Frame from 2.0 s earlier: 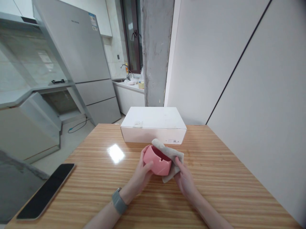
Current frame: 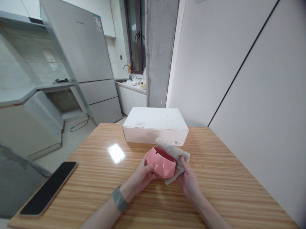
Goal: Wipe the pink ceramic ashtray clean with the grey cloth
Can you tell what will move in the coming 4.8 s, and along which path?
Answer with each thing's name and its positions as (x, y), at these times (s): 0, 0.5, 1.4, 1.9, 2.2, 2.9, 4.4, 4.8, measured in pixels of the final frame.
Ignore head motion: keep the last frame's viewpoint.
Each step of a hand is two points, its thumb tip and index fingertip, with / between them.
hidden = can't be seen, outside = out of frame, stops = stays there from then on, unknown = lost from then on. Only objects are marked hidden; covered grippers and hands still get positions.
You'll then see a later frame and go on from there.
pink ceramic ashtray: (161, 163) (157, 158) (161, 160) (160, 161) (156, 159) (161, 160) (160, 159) (159, 159)
left hand: (153, 164)/(158, 151) (156, 163)/(152, 146) (151, 158)/(153, 147) (153, 163)/(157, 152) (158, 165)/(150, 148) (150, 155)/(157, 148) (149, 155)/(154, 148) (149, 155)/(153, 147)

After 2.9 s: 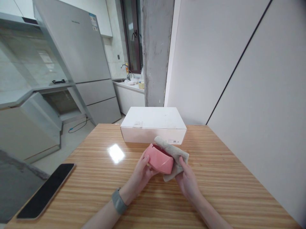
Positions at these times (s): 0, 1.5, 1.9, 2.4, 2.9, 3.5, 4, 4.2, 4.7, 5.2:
pink ceramic ashtray: (159, 159) (159, 158) (157, 158) (155, 156) (155, 158) (152, 157) (153, 158) (156, 161) (156, 162) (161, 162)
grey cloth: (176, 156) (175, 157) (173, 159) (173, 160) (173, 160) (176, 156) (171, 162) (174, 159) (173, 155) (173, 152)
left hand: (149, 155)/(155, 147) (147, 154)/(152, 148) (147, 154)/(151, 147) (155, 162)/(147, 147) (148, 154)/(147, 145) (148, 160)/(142, 147) (147, 162)/(148, 147) (156, 172)/(148, 148) (166, 178)/(145, 147) (163, 180)/(153, 147)
right hand: (180, 155)/(172, 151) (180, 157)/(173, 153) (177, 158)/(170, 154) (177, 159)/(171, 155) (177, 158)/(170, 155) (185, 150)/(176, 148) (173, 153)/(163, 152) (175, 154)/(166, 151) (174, 154)/(166, 150) (177, 157)/(172, 149)

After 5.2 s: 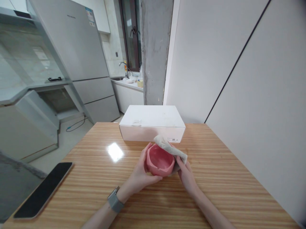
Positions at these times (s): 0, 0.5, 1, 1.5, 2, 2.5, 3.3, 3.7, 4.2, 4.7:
pink ceramic ashtray: (160, 160) (153, 155) (157, 157) (159, 161) (160, 160) (161, 163) (164, 159) (161, 157) (160, 157) (161, 160)
grey cloth: (172, 150) (166, 151) (171, 152) (168, 148) (169, 150) (169, 148) (174, 147) (172, 147) (173, 148) (180, 146)
left hand: (162, 177)/(152, 145) (162, 170)/(146, 143) (149, 153)/(149, 145) (162, 171)/(153, 147) (149, 155)/(149, 150) (158, 166)/(153, 148) (151, 155)/(152, 151) (151, 157)/(154, 148) (155, 165)/(153, 145) (149, 159)/(155, 149)
right hand: (176, 154)/(170, 147) (171, 160)/(168, 146) (174, 155)/(171, 145) (173, 155)/(168, 145) (173, 156)/(170, 145) (175, 155)/(170, 145) (177, 154)/(174, 144) (175, 156)/(172, 146) (175, 156)/(173, 145) (183, 149)/(176, 144)

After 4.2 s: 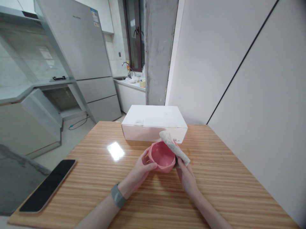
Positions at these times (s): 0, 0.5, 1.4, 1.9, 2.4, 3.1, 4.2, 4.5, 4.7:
grey cloth: (175, 148) (182, 147) (180, 151) (178, 152) stops
left hand: (158, 165)/(155, 145) (151, 159)/(157, 149) (151, 156)/(153, 146) (153, 160)/(158, 151) (149, 153)/(157, 146) (153, 160)/(157, 150) (148, 152)/(151, 144) (151, 162)/(155, 148) (150, 159)/(154, 147)
right hand: (177, 156)/(175, 146) (185, 150)/(178, 145) (182, 152)/(175, 147) (181, 153)/(171, 149) (180, 156)/(174, 151) (181, 152)/(170, 149) (180, 154)/(174, 150) (182, 152)/(170, 147) (180, 153)/(168, 149)

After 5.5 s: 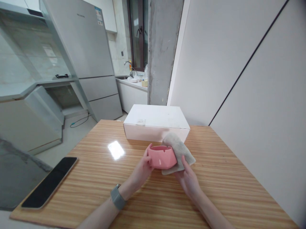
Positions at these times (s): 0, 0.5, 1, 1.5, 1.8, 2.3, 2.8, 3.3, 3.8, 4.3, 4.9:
left hand: (152, 155)/(153, 143) (157, 171)/(157, 145) (157, 163)/(151, 144) (157, 161)/(153, 143) (157, 168)/(155, 144) (158, 163)/(153, 144) (150, 153)/(151, 143) (159, 170)/(155, 144) (155, 164)/(156, 145) (156, 159)/(150, 144) (154, 165)/(157, 145)
right hand: (181, 153)/(173, 149) (182, 153)/(169, 149) (181, 155)/(171, 152) (184, 152)/(175, 148) (182, 153)/(170, 149) (180, 154)/(169, 151) (181, 155)/(173, 150) (182, 153)/(170, 149) (182, 154)/(169, 150) (177, 161)/(171, 155) (183, 153)/(170, 149)

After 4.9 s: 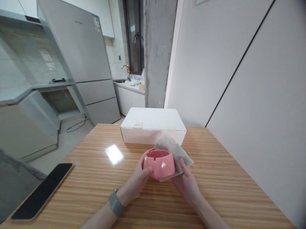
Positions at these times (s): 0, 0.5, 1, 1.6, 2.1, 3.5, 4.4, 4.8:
pink ceramic ashtray: (159, 164) (158, 163) (160, 160) (160, 166) (155, 160) (152, 158) (157, 163) (159, 170)
grey cloth: (176, 155) (176, 154) (179, 153) (177, 152) (173, 155) (170, 156) (181, 153) (176, 156)
left hand: (151, 168)/(155, 148) (157, 173)/(149, 146) (152, 163)/(150, 146) (160, 184)/(154, 147) (159, 169)/(146, 145) (151, 157)/(143, 147) (150, 159)/(160, 159) (157, 173)/(157, 150)
right hand: (180, 155)/(168, 151) (179, 159)/(168, 154) (181, 156)/(173, 152) (180, 155)/(168, 152) (176, 162)/(168, 156) (171, 166)/(168, 160) (185, 157)/(178, 151) (180, 157)/(170, 154)

